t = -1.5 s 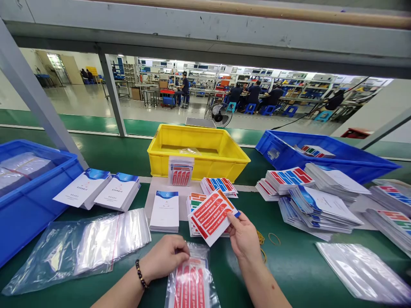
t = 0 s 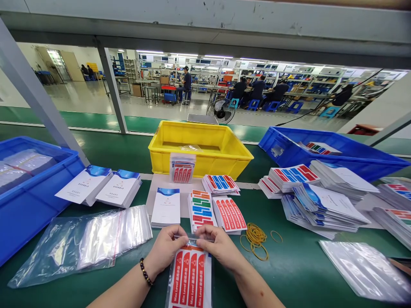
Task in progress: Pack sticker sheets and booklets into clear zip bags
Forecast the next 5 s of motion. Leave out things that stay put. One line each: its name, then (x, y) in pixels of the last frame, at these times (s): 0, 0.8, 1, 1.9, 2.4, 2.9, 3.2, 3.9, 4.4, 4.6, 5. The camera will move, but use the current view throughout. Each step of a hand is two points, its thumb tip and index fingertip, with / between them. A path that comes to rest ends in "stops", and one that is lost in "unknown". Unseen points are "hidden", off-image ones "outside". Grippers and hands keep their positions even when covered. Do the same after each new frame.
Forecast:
clear zip bag: (189, 275) (189, 276) (199, 276) (193, 283) (193, 283) (193, 283) (193, 283) (193, 283) hidden hidden hidden
clear zip bag: hidden hidden hidden (135, 227) (135, 228) (190, 259) (184, 257) (188, 262) (195, 271) (193, 271) (188, 276)
left hand: (192, 238)/(185, 242) (187, 240)/(191, 229) (200, 274)/(209, 250) (143, 237)/(144, 243) (134, 233)/(134, 242) (193, 235)/(187, 246) (193, 234)/(188, 244) (182, 232)/(176, 243) (187, 251)/(183, 256) (187, 263)/(187, 274) (192, 284)/(191, 291)
right hand: (196, 242)/(195, 237) (198, 236)/(197, 232) (208, 225)/(205, 223) (205, 233)/(202, 234) (198, 236)/(194, 238) (197, 239)/(186, 229) (190, 245)/(184, 236) (189, 247)/(187, 235) (203, 252)/(214, 259) (194, 234)/(189, 239) (170, 225)/(165, 217)

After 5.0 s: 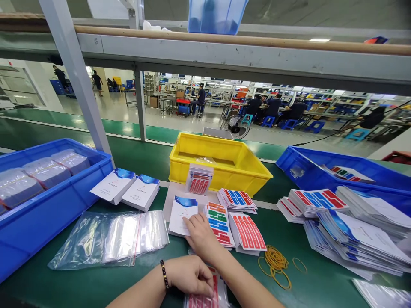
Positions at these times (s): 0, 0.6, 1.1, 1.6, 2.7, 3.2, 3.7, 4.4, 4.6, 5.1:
clear zip bag: (209, 287) (218, 295) (237, 293) (242, 293) (238, 284) (239, 286) (238, 288) stops
white and blue booklet: (183, 215) (211, 257) (216, 263) (215, 270) hidden hidden hidden hidden hidden hidden
multicolor sticker sheet: (219, 223) (219, 223) (217, 221) (217, 223) (207, 265) stops
left hand: (213, 295)/(212, 302) (205, 257)/(212, 250) (211, 252)/(217, 255) (213, 256)/(218, 259) (214, 250)/(212, 252) (212, 246)/(212, 249) stops
right hand: (188, 232)/(183, 224) (224, 239)/(218, 237) (217, 204)/(210, 200) (213, 209)/(209, 206) (218, 228)/(213, 228) (242, 243)/(245, 234) (243, 234)/(247, 234) (247, 243)/(247, 236) (251, 249)/(247, 235) (252, 247)/(247, 237)

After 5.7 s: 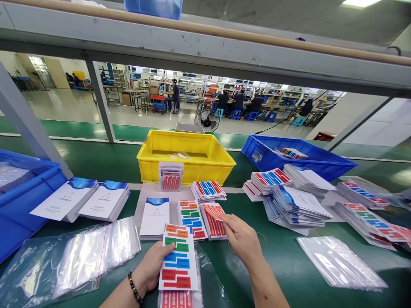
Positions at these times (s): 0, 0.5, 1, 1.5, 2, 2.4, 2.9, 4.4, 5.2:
clear zip bag: (203, 281) (175, 295) (182, 303) (183, 289) (180, 280) (179, 284) (179, 284) (176, 287) (177, 290)
multicolor sticker sheet: (178, 258) (166, 264) hidden hidden hidden hidden hidden hidden hidden
red sticker sheet: (215, 213) (174, 245) (182, 260) (194, 230) (186, 259) (178, 290) (178, 289) (175, 294) (176, 299)
left hand: (179, 242)/(180, 243) (170, 228)/(179, 235) (182, 249)/(188, 251) (180, 260)/(183, 268) (179, 248)/(179, 253) (181, 249)/(178, 247) (181, 246)/(174, 251) (182, 254)/(177, 259) (177, 253)/(181, 245)
right hand: (225, 225)/(216, 220) (181, 262)/(176, 267) (195, 236)/(190, 229) (207, 221)/(205, 218) unknown

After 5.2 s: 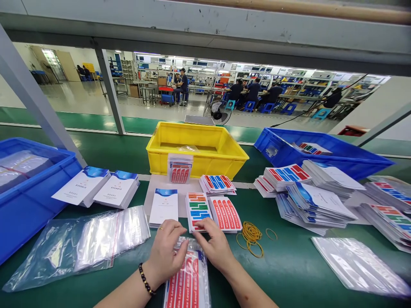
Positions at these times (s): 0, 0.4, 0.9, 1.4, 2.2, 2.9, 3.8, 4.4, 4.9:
red sticker sheet: (185, 284) (187, 269) (193, 280) (186, 281) (186, 281) (186, 281) (186, 281) hidden hidden
clear zip bag: hidden hidden (130, 232) (130, 232) (183, 263) (187, 260) (189, 270) (184, 279) (186, 283)
white and blue booklet: (164, 206) (164, 206) (164, 206) (164, 206) (164, 206) (164, 206) (164, 206) (163, 208) (184, 237)
left hand: (186, 243)/(190, 235) outside/(213, 268) (195, 282)/(198, 264) (122, 234)/(121, 241) (187, 230)/(185, 243) (186, 245)/(180, 257) (182, 251)/(182, 260) (190, 262)/(191, 269) (182, 237)/(190, 235)
right hand: (196, 233)/(193, 230) (203, 228)/(199, 230) (201, 230)/(198, 232) (199, 232)/(196, 235) (191, 244)/(183, 234) (196, 237)/(198, 247) (200, 242)/(203, 252) (172, 220)/(168, 220) (198, 235)/(195, 237)

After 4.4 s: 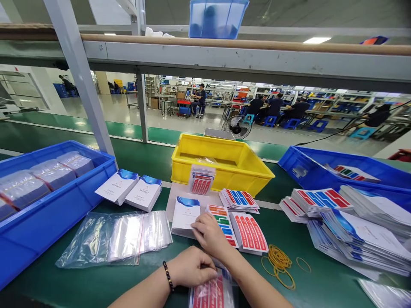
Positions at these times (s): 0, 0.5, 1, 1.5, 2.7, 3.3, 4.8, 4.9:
clear zip bag: (212, 287) (216, 291) (200, 292) (202, 294) (245, 290) (251, 288) (221, 298) (239, 302)
white and blue booklet: (186, 215) (209, 247) (219, 271) (220, 273) hidden hidden hidden hidden
multicolor sticker sheet: (221, 222) (221, 222) (220, 225) (220, 226) (212, 266) (211, 263) (201, 243) (202, 243)
red sticker sheet: (249, 232) (249, 232) (249, 232) (249, 232) (249, 232) (245, 226) (216, 264) (215, 269)
left hand: (216, 273)/(216, 281) (208, 245)/(216, 246) (219, 268)/(225, 270) (221, 270)/(226, 272) (215, 246)/(218, 256) (214, 243)/(216, 253) (217, 249)/(218, 253) (219, 252)/(218, 256)
right hand: (196, 228)/(192, 228) (226, 246)/(221, 248) (219, 214)/(217, 208) (219, 214)/(217, 207) (224, 235)/(221, 234) (244, 230)/(250, 234) (224, 243)/(219, 230) (222, 245)/(214, 233)

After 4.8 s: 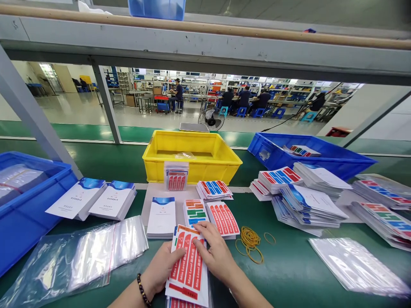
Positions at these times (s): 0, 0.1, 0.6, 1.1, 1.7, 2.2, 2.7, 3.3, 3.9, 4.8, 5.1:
clear zip bag: (189, 302) (207, 300) (192, 294) (190, 288) (190, 292) (187, 285) (189, 284) (188, 285) (188, 286) (191, 281) (190, 283)
red sticker sheet: (189, 264) (188, 269) (191, 250) (200, 233) (195, 248) (182, 288) (185, 287) (184, 290) (185, 289) (193, 293) (191, 287)
left hand: (188, 248)/(191, 251) (190, 251)/(192, 254) (188, 251)/(189, 250) (185, 258)/(189, 265) (187, 260)/(189, 266) (184, 244)/(183, 246) (185, 245)/(179, 252) (187, 250)/(183, 255) (187, 247)/(181, 254) (203, 296)/(210, 266) outside/(216, 284)
right hand: (196, 240)/(192, 227) (195, 241)/(188, 231) (202, 233)/(205, 233) (214, 220)/(214, 217) (207, 229)/(204, 223) (193, 257)/(191, 259) (193, 250)/(195, 251) (191, 249)/(194, 254) (192, 249)/(195, 254) (204, 229)/(202, 232) (202, 231)/(200, 237)

